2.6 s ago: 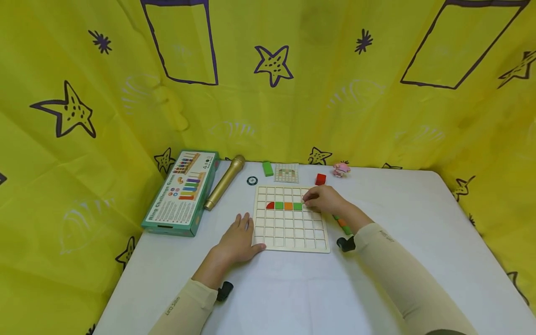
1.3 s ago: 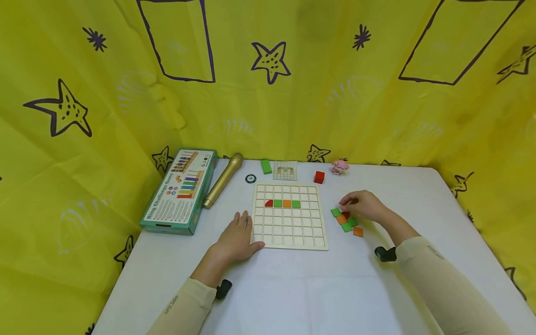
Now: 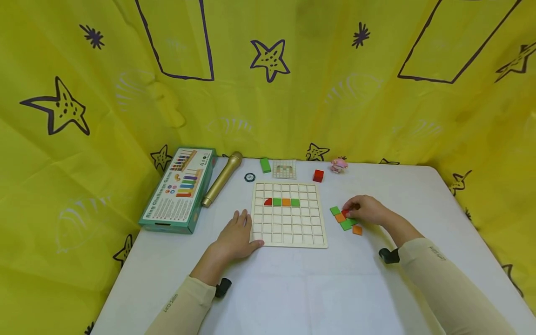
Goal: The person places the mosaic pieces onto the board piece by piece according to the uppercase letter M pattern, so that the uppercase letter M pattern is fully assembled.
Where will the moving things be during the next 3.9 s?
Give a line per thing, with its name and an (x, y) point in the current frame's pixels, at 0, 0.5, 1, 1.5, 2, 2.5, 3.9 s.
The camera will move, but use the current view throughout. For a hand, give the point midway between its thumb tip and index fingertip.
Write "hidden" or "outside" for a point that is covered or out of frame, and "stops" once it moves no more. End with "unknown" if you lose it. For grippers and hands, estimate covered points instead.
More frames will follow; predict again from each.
red quarter-circle mosaic tile: (345, 212) (347, 215) (347, 216) (346, 209) (337, 199) (322, 200) (306, 197)
right hand: (349, 214) (349, 215) (349, 215) (349, 210) (337, 201) (326, 198) (310, 197)

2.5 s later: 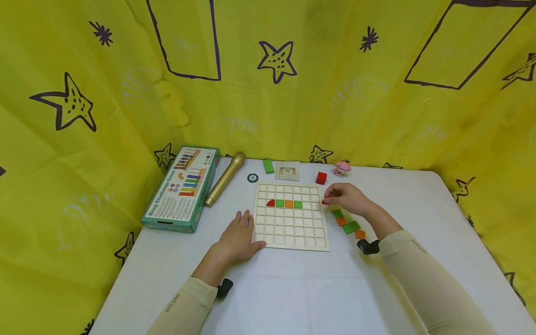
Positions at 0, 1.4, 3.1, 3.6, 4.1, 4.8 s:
red quarter-circle mosaic tile: (325, 202) (309, 198) (306, 204) stops
right hand: (329, 201) (313, 199) (311, 206) (311, 206) (311, 206) (320, 202)

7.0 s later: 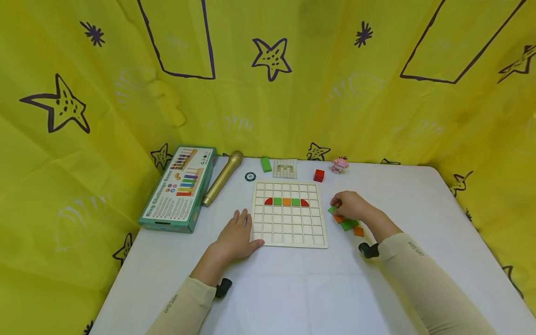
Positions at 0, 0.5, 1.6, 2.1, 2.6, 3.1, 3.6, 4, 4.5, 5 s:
green square mosaic tile: (332, 210) (332, 210) (322, 202) (304, 202) (289, 206) (280, 208) (272, 208) (269, 209) stops
right hand: (337, 211) (335, 211) (324, 202) (308, 203) (294, 205) (285, 206) (278, 206) (274, 207) stops

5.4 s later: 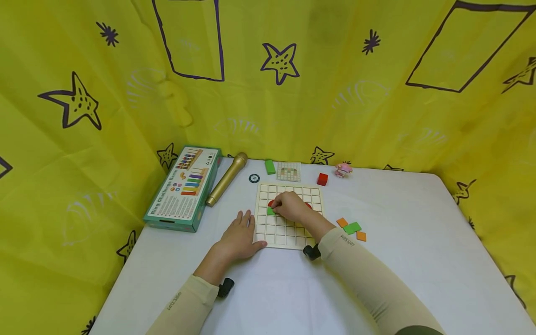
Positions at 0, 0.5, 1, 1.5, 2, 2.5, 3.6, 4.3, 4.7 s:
right hand: (276, 211) (276, 211) (279, 209) (293, 209) (312, 210) (326, 211) (350, 218) (356, 226) (358, 227)

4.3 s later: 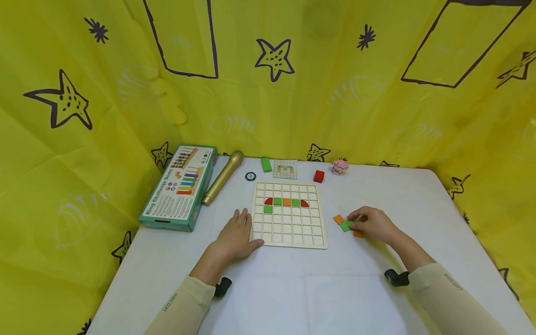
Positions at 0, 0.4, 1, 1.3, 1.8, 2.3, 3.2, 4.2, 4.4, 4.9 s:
green square mosaic tile: (351, 223) (351, 223) (351, 222) (353, 222) (352, 218) (347, 214) (331, 212) (308, 211) (303, 211) (295, 210)
right hand: (353, 223) (355, 224) (355, 225) (355, 225) (355, 220) (350, 216) (335, 212) (312, 211) (307, 211) (300, 209)

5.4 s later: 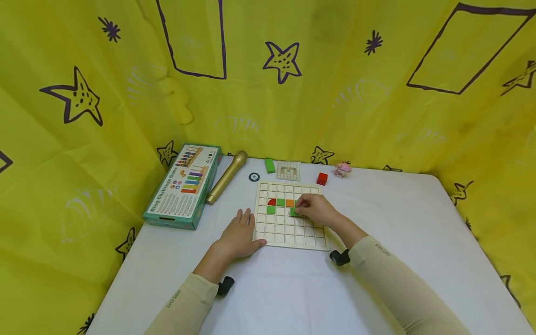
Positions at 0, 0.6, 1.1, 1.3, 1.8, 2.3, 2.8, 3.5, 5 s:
right hand: (299, 210) (294, 210) (295, 212) (295, 212) (295, 213) (296, 213) (307, 211) (329, 213) (350, 230)

